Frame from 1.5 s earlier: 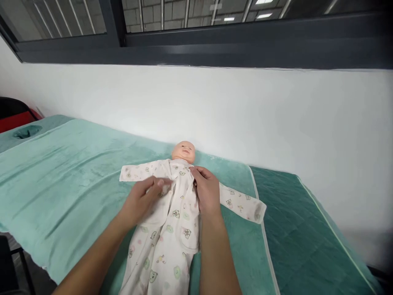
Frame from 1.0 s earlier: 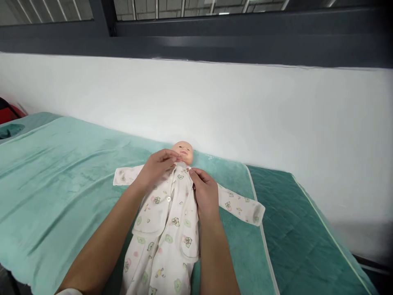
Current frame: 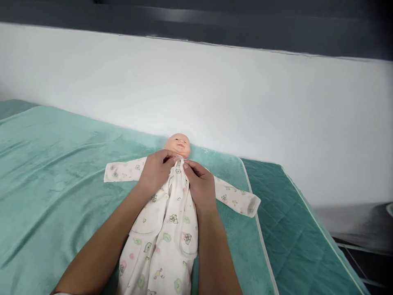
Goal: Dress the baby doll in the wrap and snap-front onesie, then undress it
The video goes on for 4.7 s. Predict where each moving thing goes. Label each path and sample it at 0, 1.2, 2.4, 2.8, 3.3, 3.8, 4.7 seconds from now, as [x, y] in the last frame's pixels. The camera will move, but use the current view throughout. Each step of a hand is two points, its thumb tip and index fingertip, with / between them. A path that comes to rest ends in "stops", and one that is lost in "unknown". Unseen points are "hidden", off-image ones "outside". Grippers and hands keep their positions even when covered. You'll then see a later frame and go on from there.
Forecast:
left hand: [174, 157]/[178, 162] [175, 165]/[179, 162] [172, 164]/[179, 165] [167, 163]/[171, 164] [169, 182]/[166, 183] [171, 176]/[162, 183] [179, 173]/[173, 179]
right hand: [185, 164]/[182, 161] [179, 169]/[178, 166] [185, 171]/[174, 170] [180, 175]/[177, 174] [181, 184]/[187, 191] [188, 185]/[193, 193] [176, 175]/[180, 179]

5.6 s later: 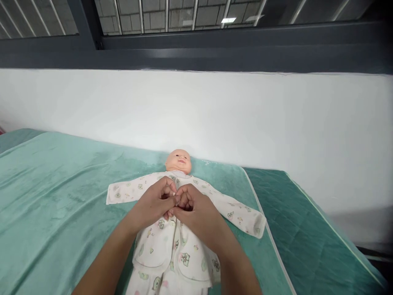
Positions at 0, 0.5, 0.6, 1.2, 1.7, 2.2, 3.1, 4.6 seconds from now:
white snap-front baby top with small animal prints: [175, 220] [176, 220] [176, 220] [177, 218] [175, 218] [171, 222] [169, 248] [160, 280]
left hand: [180, 197]/[175, 196] [175, 209]/[169, 213] [174, 219]/[167, 221] [171, 219]/[165, 224] [176, 217]/[169, 220] [171, 218]/[167, 216] [170, 217]/[169, 213] [161, 215]/[166, 210]
right hand: [178, 208]/[178, 204] [185, 219]/[190, 229] [185, 216]/[191, 231] [182, 218]/[195, 234] [172, 218]/[178, 231] [164, 221]/[174, 226] [167, 222]/[170, 221] [143, 268]/[140, 228]

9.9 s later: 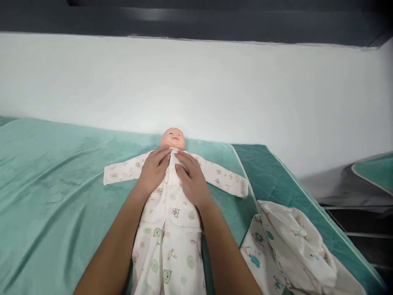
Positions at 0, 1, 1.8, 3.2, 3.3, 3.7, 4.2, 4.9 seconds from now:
left hand: [169, 155]/[176, 151] [170, 168]/[177, 164] [172, 170]/[177, 163] [174, 172]/[177, 166] [174, 172]/[177, 166] [174, 172]/[178, 167] [172, 172]/[177, 170] [175, 173]/[176, 173]
right hand: [180, 166]/[174, 156] [181, 167]/[176, 165] [177, 174]/[169, 167] [186, 174]/[175, 171] [187, 174]/[177, 169] [186, 174]/[175, 170] [185, 175]/[174, 174] [188, 173]/[181, 175]

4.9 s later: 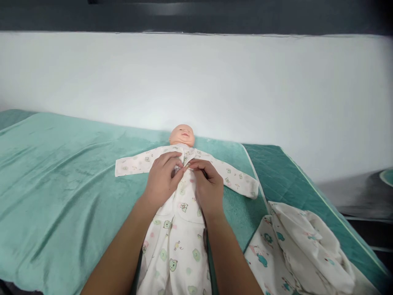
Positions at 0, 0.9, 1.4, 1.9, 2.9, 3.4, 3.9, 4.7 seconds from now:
right hand: [197, 169]/[191, 170] [190, 169]/[184, 164] stops

